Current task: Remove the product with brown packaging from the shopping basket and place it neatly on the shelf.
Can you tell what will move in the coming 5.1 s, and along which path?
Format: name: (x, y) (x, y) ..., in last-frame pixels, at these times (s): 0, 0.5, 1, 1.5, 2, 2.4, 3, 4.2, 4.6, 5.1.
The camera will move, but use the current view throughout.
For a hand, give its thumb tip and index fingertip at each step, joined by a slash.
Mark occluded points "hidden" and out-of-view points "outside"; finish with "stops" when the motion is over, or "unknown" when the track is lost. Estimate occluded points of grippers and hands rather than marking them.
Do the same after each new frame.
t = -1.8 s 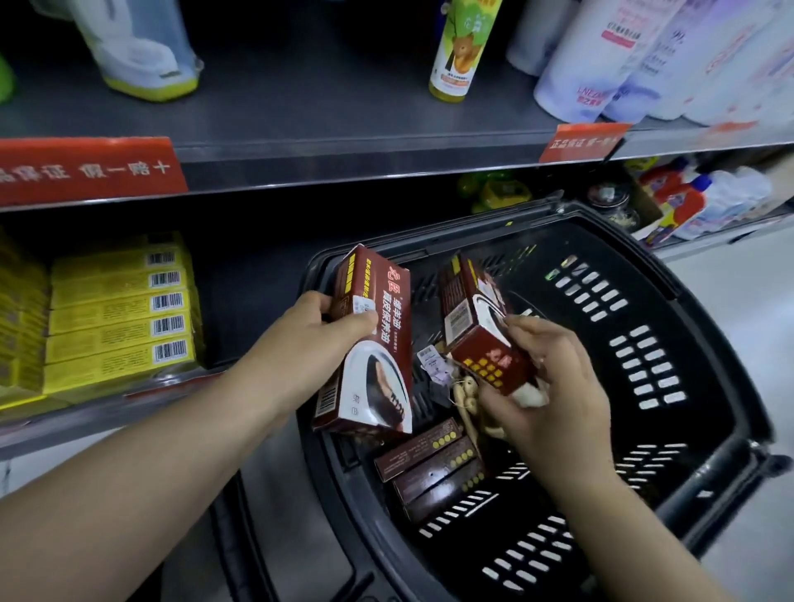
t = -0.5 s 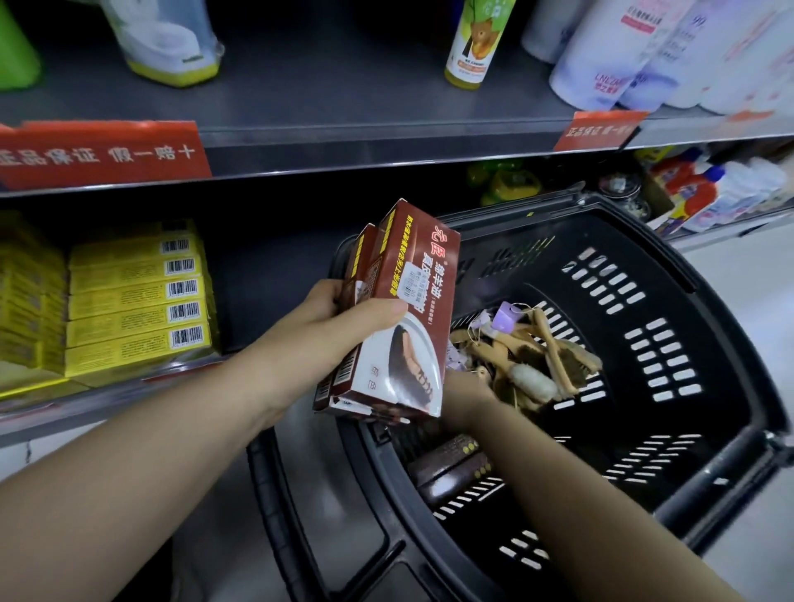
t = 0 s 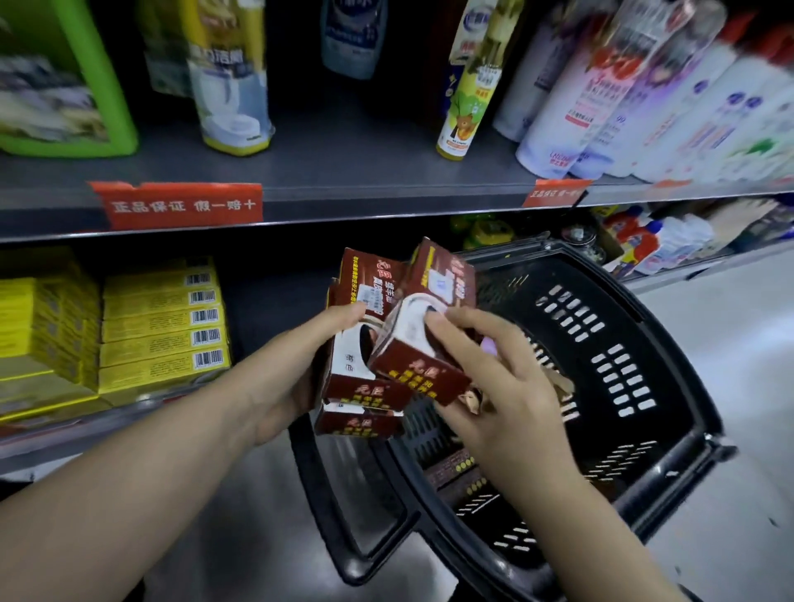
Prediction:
brown shoe polish box: (354, 416) (144, 405) (75, 381) (101, 348) (124, 340) (133, 327) (150, 334) (240, 290) (260, 307) (286, 301)
brown shoe polish box: (362, 333) (170, 372) (123, 339) (147, 339) (170, 335) (183, 320) (258, 290) (290, 318) stops
brown shoe polish box: (426, 320) (237, 347) (268, 304) (278, 348) (271, 346) (301, 339) stops
left hand: (375, 317)/(394, 321) (186, 363)/(199, 354) (139, 336)/(154, 345) (170, 343)/(141, 322) (187, 334)/(171, 324) (194, 314)/(192, 317) (154, 311)/(151, 314) (200, 321)/(195, 330) (195, 328)/(184, 319) (282, 310)/(286, 296)
right hand: (433, 384)/(434, 314) (221, 342)/(250, 326) (276, 316)/(282, 298) (292, 355)/(269, 333) (283, 357)/(262, 327) (200, 281)/(203, 314) (266, 301)/(262, 270) (242, 276)/(250, 264) (270, 314)/(253, 294) (309, 283)/(296, 265)

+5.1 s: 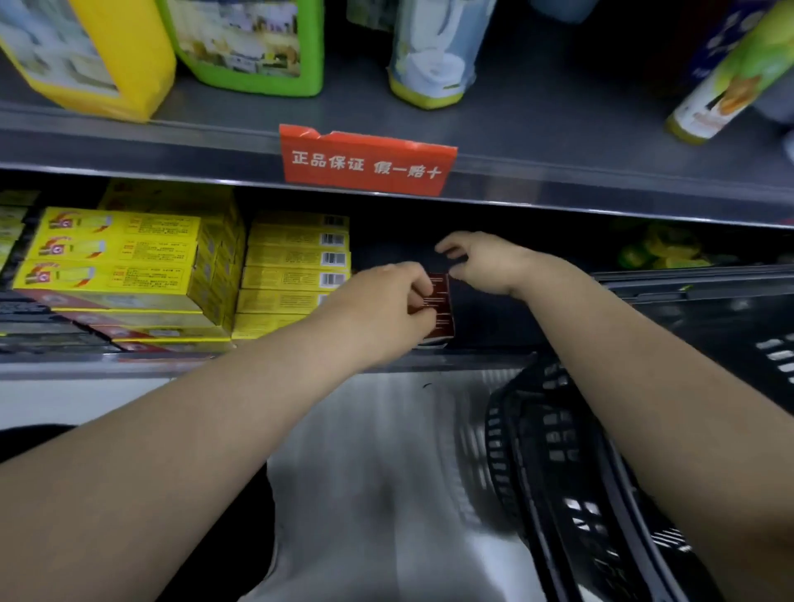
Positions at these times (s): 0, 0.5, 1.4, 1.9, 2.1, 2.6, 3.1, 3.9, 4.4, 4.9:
brown shoe polish box: hidden (698, 546) (618, 516) (779, 412) (760, 413) (702, 393) (704, 400) (478, 341) (349, 305) (353, 303)
brown shoe polish box: hidden (686, 561) (686, 561) (686, 561) (686, 561) (686, 561) (666, 519) (606, 350) (425, 250) (386, 260)
left hand: (432, 306)/(436, 288) (675, 445)/(676, 417) (675, 450)/(652, 447) (678, 356)/(661, 365) (711, 377)/(713, 405) (688, 384)/(650, 373) (708, 393)/(660, 381) (491, 326)/(502, 329) (348, 296)/(354, 300) (347, 297)/(356, 298)
right hand: (450, 270)/(437, 246) (637, 401)/(619, 389) (551, 531)/(537, 506) (733, 463)/(763, 405) (717, 472)/(738, 429) unknown

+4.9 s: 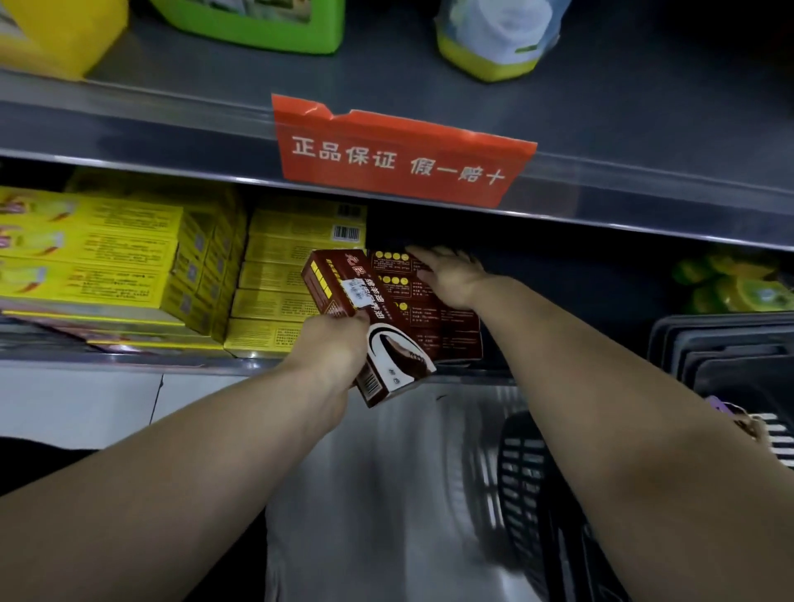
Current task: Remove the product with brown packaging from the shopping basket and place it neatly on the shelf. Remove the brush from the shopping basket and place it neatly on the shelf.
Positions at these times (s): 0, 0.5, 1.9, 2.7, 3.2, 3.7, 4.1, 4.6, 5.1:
brown shoe polish box: (368, 323) (394, 315) (423, 241) stops
brown shoe polish box: (409, 262) (430, 264) stops
wooden shoe brush: hidden hidden hidden (743, 476) (734, 485) outside outside outside outside
wooden shoe brush: hidden hidden hidden hidden hidden hidden (784, 482) outside outside
left hand: (362, 314)/(372, 319) (389, 309)/(401, 315) (593, 402)/(612, 377) outside (777, 511)/(782, 476) (784, 526)/outside outside/(768, 522) outside outside
right hand: (418, 270)/(409, 244) (393, 293)/(386, 312) (610, 347)/(596, 312) (726, 524)/(747, 489) (743, 480)/(745, 503) outside/(791, 469) (767, 526)/outside outside outside

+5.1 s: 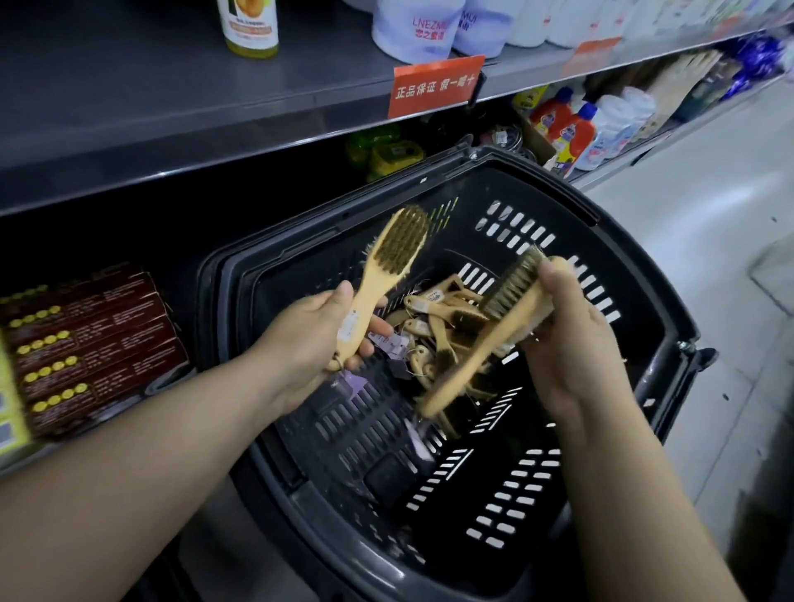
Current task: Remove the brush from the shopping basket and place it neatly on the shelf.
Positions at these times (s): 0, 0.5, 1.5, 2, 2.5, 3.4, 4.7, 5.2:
wooden shoe brush: (376, 279) (387, 296) (365, 288) (345, 286) (339, 287) (358, 289) (325, 276) (318, 279)
wooden shoe brush: (486, 338) (476, 322) (400, 307) (378, 307) (374, 305) (390, 312) (354, 308) (349, 306)
wooden brush with white fluffy head: hidden hidden hidden (439, 355) (464, 308) (442, 306) (386, 319) (381, 319)
left hand: (350, 281)/(389, 303) (385, 332)/(410, 324) (401, 368)/(393, 339) (379, 357)/(379, 332) (390, 341)/(380, 338) (399, 349)/(408, 334) (375, 352)/(370, 335) (380, 357)/(363, 343)
right hand: (536, 264)/(509, 283) (486, 263)/(463, 268) (465, 259)/(420, 276) (441, 371)/(445, 366) (497, 299)/(503, 299) (440, 288)/(434, 294) (457, 341)/(463, 338) (427, 374)/(448, 360)

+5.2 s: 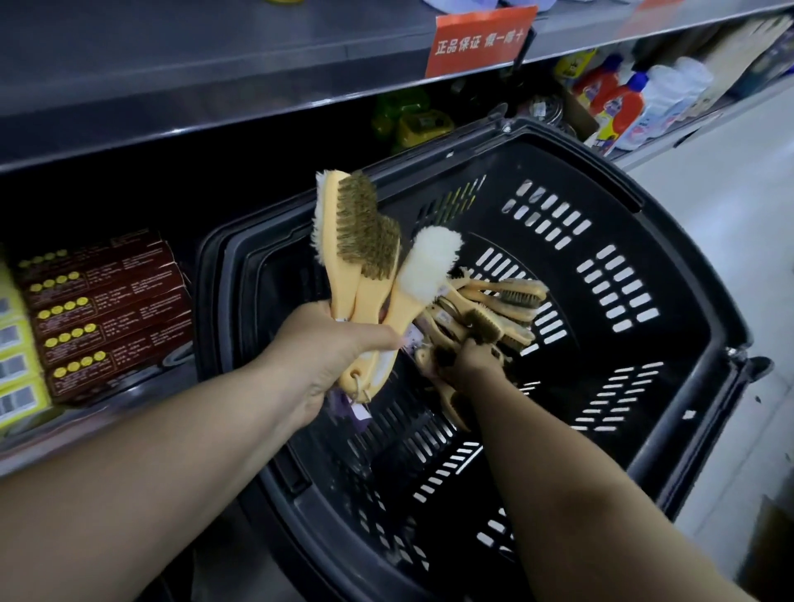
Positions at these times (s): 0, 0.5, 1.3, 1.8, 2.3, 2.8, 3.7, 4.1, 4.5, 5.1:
black plastic shopping basket: (471, 354) (471, 354) (471, 354) (499, 370) (533, 383) (442, 332) stops
wooden shoe brush: (342, 254) (345, 251) (310, 239) outside outside (48, 340) (5, 306) (51, 291) (38, 293) (56, 283)
wooden shoe brush: (375, 285) (380, 283) (356, 277) outside outside (104, 359) (57, 317) (98, 300) (87, 303) (105, 299)
wooden brush with white fluffy head: (408, 300) (416, 298) (395, 262) outside (9, 356) (123, 341) (89, 303) (128, 289) (244, 263) (222, 264)
wooden shoe brush: (449, 354) (496, 330) (430, 300) (79, 353) (90, 356) (177, 354) (199, 278) (182, 277) (159, 276) (159, 276)
left hand: (406, 342)/(387, 326) (405, 337)/(404, 317) (416, 345)/(414, 301) (89, 416)/(130, 356) (119, 386)/(120, 372) (193, 380)/(201, 368) (132, 329)/(118, 319) (166, 320)/(155, 308) (139, 305)/(118, 316) (130, 313)/(133, 308)
right hand: (447, 360)/(469, 346) (513, 284)/(498, 270) (447, 208)/(429, 214) (195, 256)/(190, 245) (259, 361)/(238, 342) (193, 358)/(224, 366) (221, 314)/(226, 312) (151, 307)/(143, 321) (253, 305)/(250, 289) (252, 294)/(254, 290)

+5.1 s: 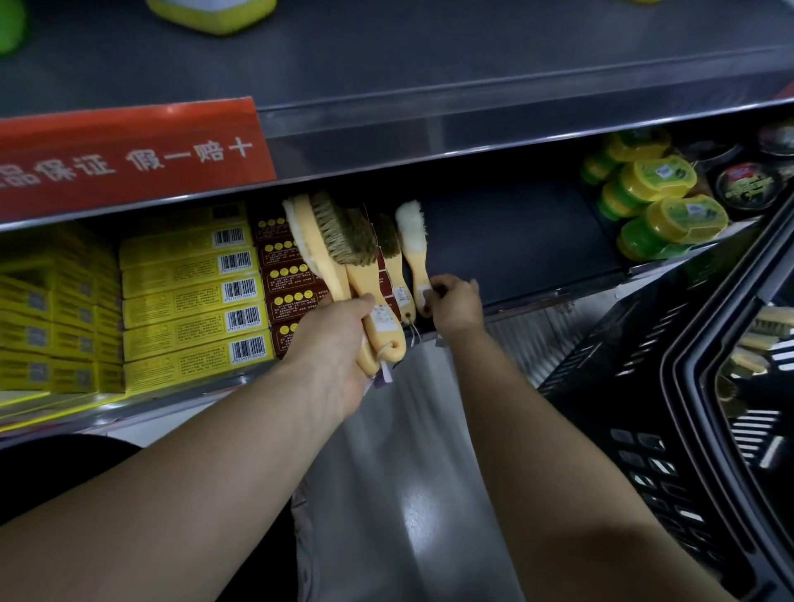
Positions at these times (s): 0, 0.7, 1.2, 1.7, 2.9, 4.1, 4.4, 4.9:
wooden shoe brush: (326, 258) (343, 255) (347, 265) (370, 271) (464, 257) (470, 261) stops
wooden shoe brush: (368, 283) (387, 284) (455, 254) (441, 257) stops
wooden shoe brush: hidden hidden hidden hidden hidden outside (738, 413) (744, 403)
left hand: (377, 298)/(378, 293) (387, 295)/(390, 284) (362, 276)/(383, 282) (376, 281)/(395, 281) (390, 286)/(398, 284) outside outside (775, 399)/(770, 395)
right hand: (431, 289)/(430, 284) (395, 337)/(382, 323) (462, 272)/(460, 282) (456, 290)/(452, 285) (471, 279)/(476, 277) (773, 368)/(771, 368) (695, 410)/(690, 406) (665, 387)/(660, 373)

